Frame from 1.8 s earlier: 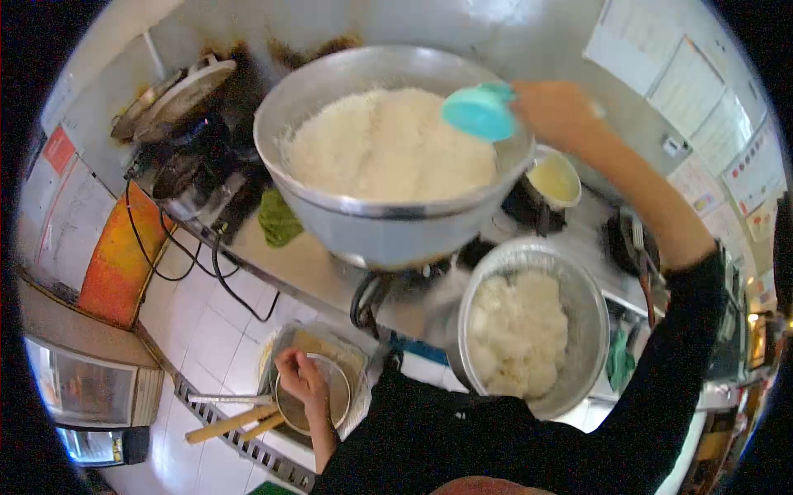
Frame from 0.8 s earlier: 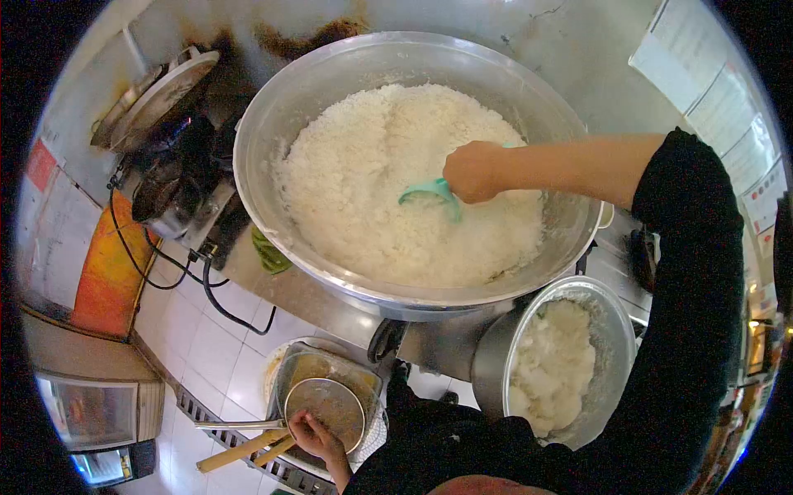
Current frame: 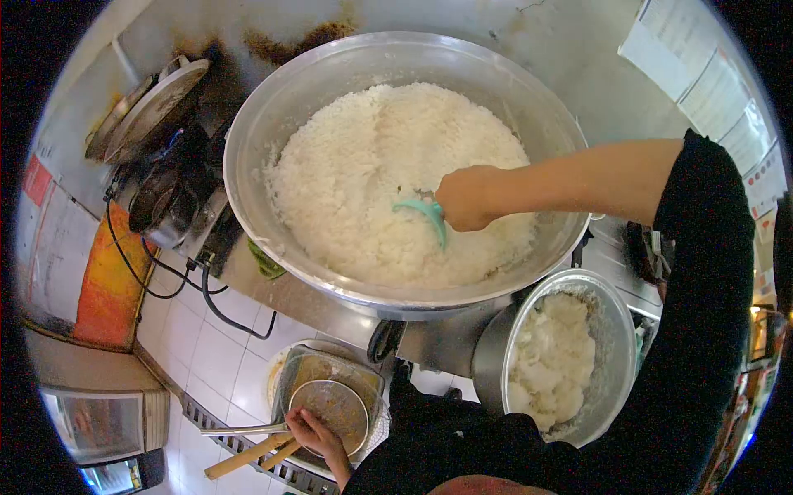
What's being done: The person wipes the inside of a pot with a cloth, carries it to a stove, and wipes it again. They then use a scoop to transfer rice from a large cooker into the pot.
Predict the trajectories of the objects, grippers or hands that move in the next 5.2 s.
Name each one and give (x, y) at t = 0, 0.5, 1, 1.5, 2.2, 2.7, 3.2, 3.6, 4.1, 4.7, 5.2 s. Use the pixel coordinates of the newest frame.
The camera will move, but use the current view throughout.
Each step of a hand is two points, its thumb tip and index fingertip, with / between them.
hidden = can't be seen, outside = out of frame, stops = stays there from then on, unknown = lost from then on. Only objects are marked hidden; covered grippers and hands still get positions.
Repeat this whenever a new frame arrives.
teal plastic scoop: (425, 213) (405, 226) (414, 176) (684, 267) (576, 369) (592, 128) (426, 89) (420, 129) (405, 204) (388, 218) (672, 196)
left hand: (302, 408)/(301, 405) (295, 407)/(295, 403) (281, 414)/(282, 409) (322, 422)/(318, 415) (381, 446)/(377, 437) (304, 423)/(302, 416) (279, 388)/(279, 385) (279, 401)/(278, 398) (278, 421)/(279, 417) (265, 436)/(264, 430) (282, 446)/(280, 438)
right hand: (462, 214)/(467, 211) (439, 224)/(453, 216) (446, 191)/(475, 193) (679, 277)/(673, 260) (607, 365)/(606, 347) (644, 134)/(639, 112) (455, 87)/(455, 86) (449, 132)/(451, 129) (438, 204)/(452, 203) (417, 226)/(431, 231) (661, 228)/(646, 222)

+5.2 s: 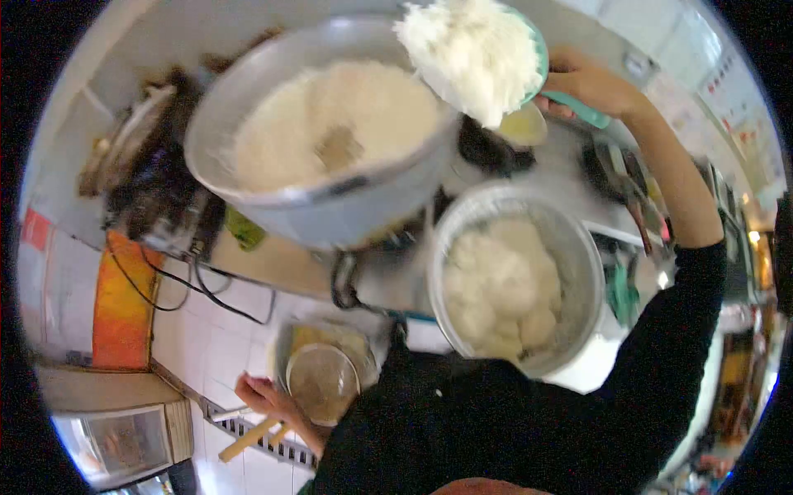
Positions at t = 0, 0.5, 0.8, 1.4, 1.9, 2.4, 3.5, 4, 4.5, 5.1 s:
teal plastic scoop: (523, 62) (570, 236) (499, 250) (284, 79) (292, 120) (307, 156) (516, 57) (591, 239) (559, 166) (273, 100)
left hand: (246, 375)/(246, 370) (298, 354)/(294, 347) (289, 365)/(286, 359) (245, 334)/(248, 332) (254, 378)/(256, 376) (251, 385)/(250, 382) (247, 380)/(247, 377) (285, 371)/(282, 365) (251, 368)/(250, 363) (252, 367)/(254, 368)
right hand: (521, 94)/(508, 96) (602, 230)/(591, 200) (532, 235)/(521, 217) (301, 63)/(298, 57) (315, 108)/(318, 105) (330, 155)/(335, 148) (523, 83)/(507, 79) (631, 243)/(618, 212) (596, 152)/(584, 130) (295, 84)/(293, 81)

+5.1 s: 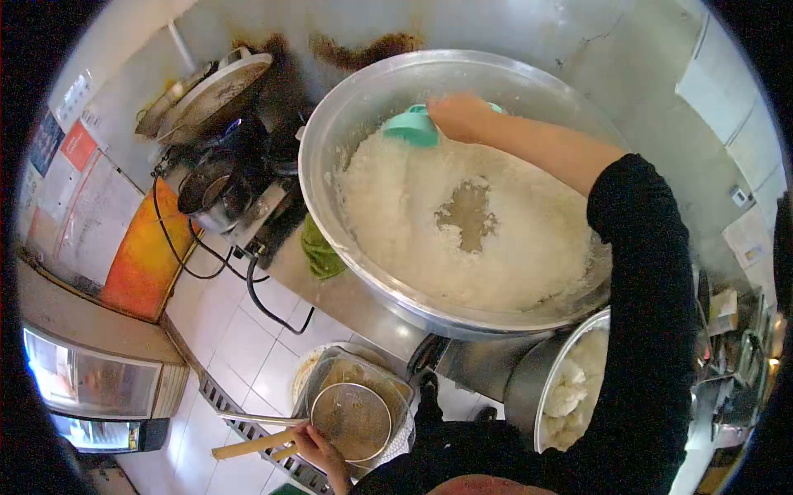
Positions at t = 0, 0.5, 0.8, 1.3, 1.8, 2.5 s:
teal plastic scoop: (413, 126) (415, 194) (421, 219) (481, 204) (623, 394) (546, 132)
left hand: (309, 423)/(310, 422) (306, 442)/(304, 437) (305, 442)/(303, 436) (287, 440)/(287, 434) (360, 457)/(357, 448) (334, 416)/(334, 410)
right hand: (445, 118)/(442, 112) (449, 190)/(452, 181) (451, 223)/(462, 213) (527, 225)/(524, 226) (658, 384)/(662, 363) (572, 135)/(571, 127)

